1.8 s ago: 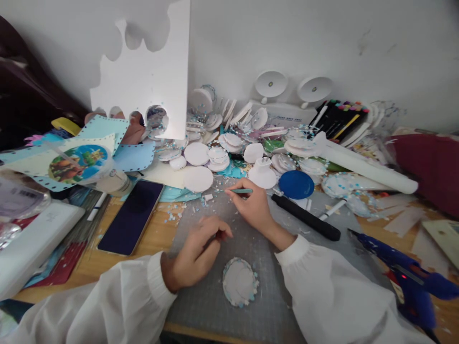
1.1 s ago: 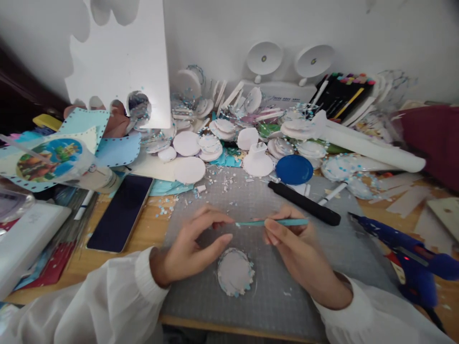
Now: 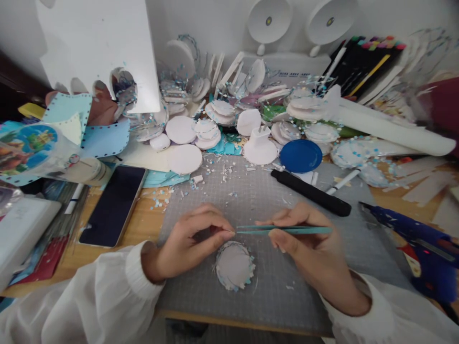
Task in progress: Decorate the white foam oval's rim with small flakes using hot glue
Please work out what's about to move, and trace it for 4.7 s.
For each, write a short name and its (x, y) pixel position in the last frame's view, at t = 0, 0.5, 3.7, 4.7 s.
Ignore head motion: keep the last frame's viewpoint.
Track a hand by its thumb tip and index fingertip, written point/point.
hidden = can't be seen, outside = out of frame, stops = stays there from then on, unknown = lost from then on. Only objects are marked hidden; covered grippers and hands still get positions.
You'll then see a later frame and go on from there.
teal tweezers: (285, 230) (279, 231) (201, 255) (208, 261)
blue hot glue gun: (418, 238) (418, 238) hidden (301, 216)
small pale flake: (235, 232) (232, 236) (228, 214) (236, 227)
left hand: (232, 233)/(234, 236) (234, 240)/(236, 241) (225, 225)/(208, 244) (229, 239)/(206, 250)

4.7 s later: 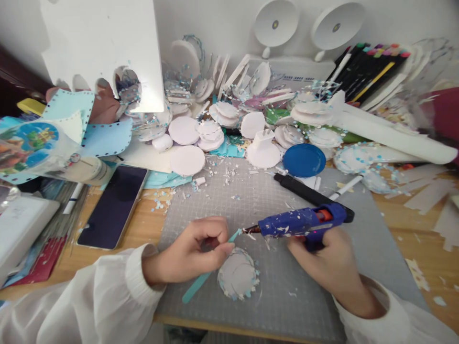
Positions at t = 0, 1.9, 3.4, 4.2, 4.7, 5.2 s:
teal tweezers: (212, 267) (207, 259) (293, 238) (290, 236) (283, 236) (282, 236)
blue hot glue gun: (307, 223) (419, 251) stops
small pale flake: (240, 231) (224, 213) (254, 253) (254, 253) (255, 257) hidden
left hand: (233, 244)/(209, 255) (223, 223)/(222, 247) (238, 251)/(234, 262) (237, 252)/(235, 263) (239, 254)/(239, 266) (239, 257)/(240, 269)
right hand: (291, 233)/(304, 254) (360, 261)/(359, 254) (276, 242)/(280, 242) (274, 240)/(278, 242) (270, 239)/(274, 242) (268, 240)/(276, 241)

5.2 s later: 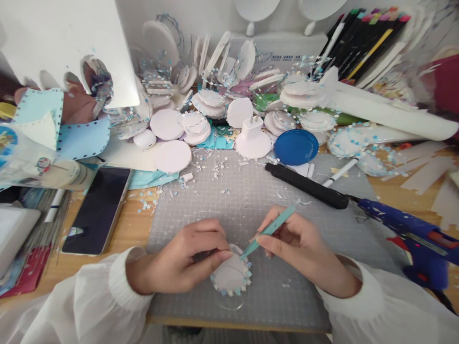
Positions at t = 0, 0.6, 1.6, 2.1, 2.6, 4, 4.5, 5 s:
teal tweezers: (270, 230) (293, 211) (201, 181) (209, 189) (274, 193) (262, 224) (256, 224) (266, 208)
white foam oval with flake-trimmed rim: (231, 271) (230, 275) (227, 283) (229, 283) (229, 278) stops
small pale flake: hidden hidden hidden (185, 198) (239, 191) (207, 229) (212, 233) (227, 211)
left hand: (227, 256)/(229, 267) (226, 255)/(225, 265) (222, 269)/(226, 272) (223, 269)/(226, 273) (204, 234)/(216, 230) (201, 225)/(205, 237) (205, 232)/(208, 241) (195, 221)/(195, 236)
right hand: (256, 235)/(264, 236) (283, 211)/(284, 209) (187, 187)/(187, 183) (197, 195)/(198, 195) (264, 193)/(270, 193) (250, 227)/(258, 224) (246, 227)/(254, 225) (262, 206)/(268, 206)

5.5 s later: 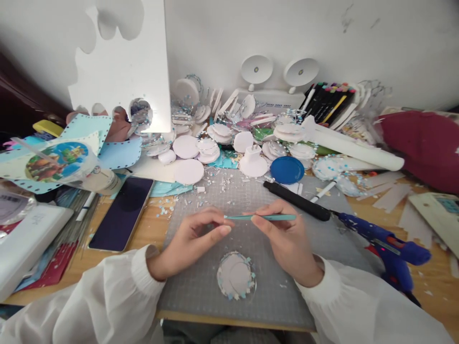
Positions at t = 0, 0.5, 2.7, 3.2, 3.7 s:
teal tweezers: (263, 218) (307, 199) (261, 304) (198, 257) (216, 247)
small pale flake: (226, 217) (272, 189) (242, 254) (240, 232) (238, 218)
left hand: (228, 229)/(234, 228) (212, 214)/(221, 219) (265, 295)/(263, 324) (219, 228)/(205, 250) (233, 232)/(211, 242)
right hand: (255, 218)/(262, 215) (301, 198)/(310, 199) (274, 331)/outside unknown

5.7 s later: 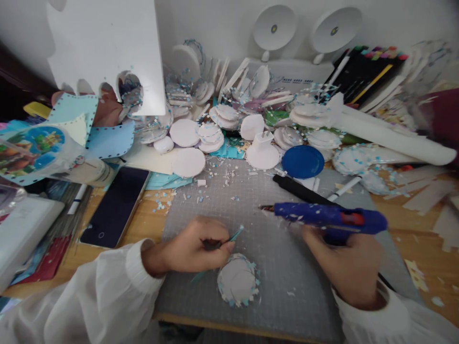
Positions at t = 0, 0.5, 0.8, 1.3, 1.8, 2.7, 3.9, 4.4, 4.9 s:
teal tweezers: (215, 255) (215, 271) (218, 297) (278, 320) (299, 210) (276, 231) (272, 232) (274, 230) (269, 232)
blue hot glue gun: (331, 220) (444, 250) (414, 247) stops
small pale flake: (242, 227) hidden hidden hidden (257, 225) (251, 256) (251, 260) hidden hidden
left hand: (233, 245)/(207, 251) (228, 233)/(227, 256) (227, 243)/(232, 270) (270, 248)/(238, 282) (238, 235)/(222, 251) (234, 260)/(220, 270) (240, 257)/(216, 265) stops
right hand: (305, 222)/(323, 240) (407, 250)/(432, 240) unknown

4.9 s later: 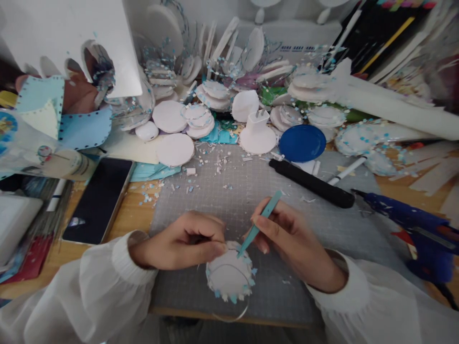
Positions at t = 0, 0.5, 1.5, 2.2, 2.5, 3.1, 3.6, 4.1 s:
teal tweezers: (260, 223) (296, 185) (213, 194) (280, 203) (272, 217) (276, 222) stops
white foam oval with flake-trimmed rim: (230, 272) (229, 263) (232, 272) (231, 268) stops
small pale flake: hidden hidden hidden (239, 208) (227, 226) (227, 225) (228, 234) (229, 235)
left hand: (227, 249)/(204, 261) (229, 253)/(205, 264) (223, 259)/(209, 263) (220, 231)/(211, 242) (230, 236)/(233, 221) (229, 230)/(227, 231) (230, 238)/(226, 242) (229, 239)/(227, 242)
right hand: (256, 214)/(258, 224) (284, 186)/(282, 184) (195, 195)/(194, 196) (269, 196)/(278, 204) (264, 212)/(270, 215) (263, 221)/(272, 224) (267, 224)/(275, 226) (272, 219)/(279, 221)

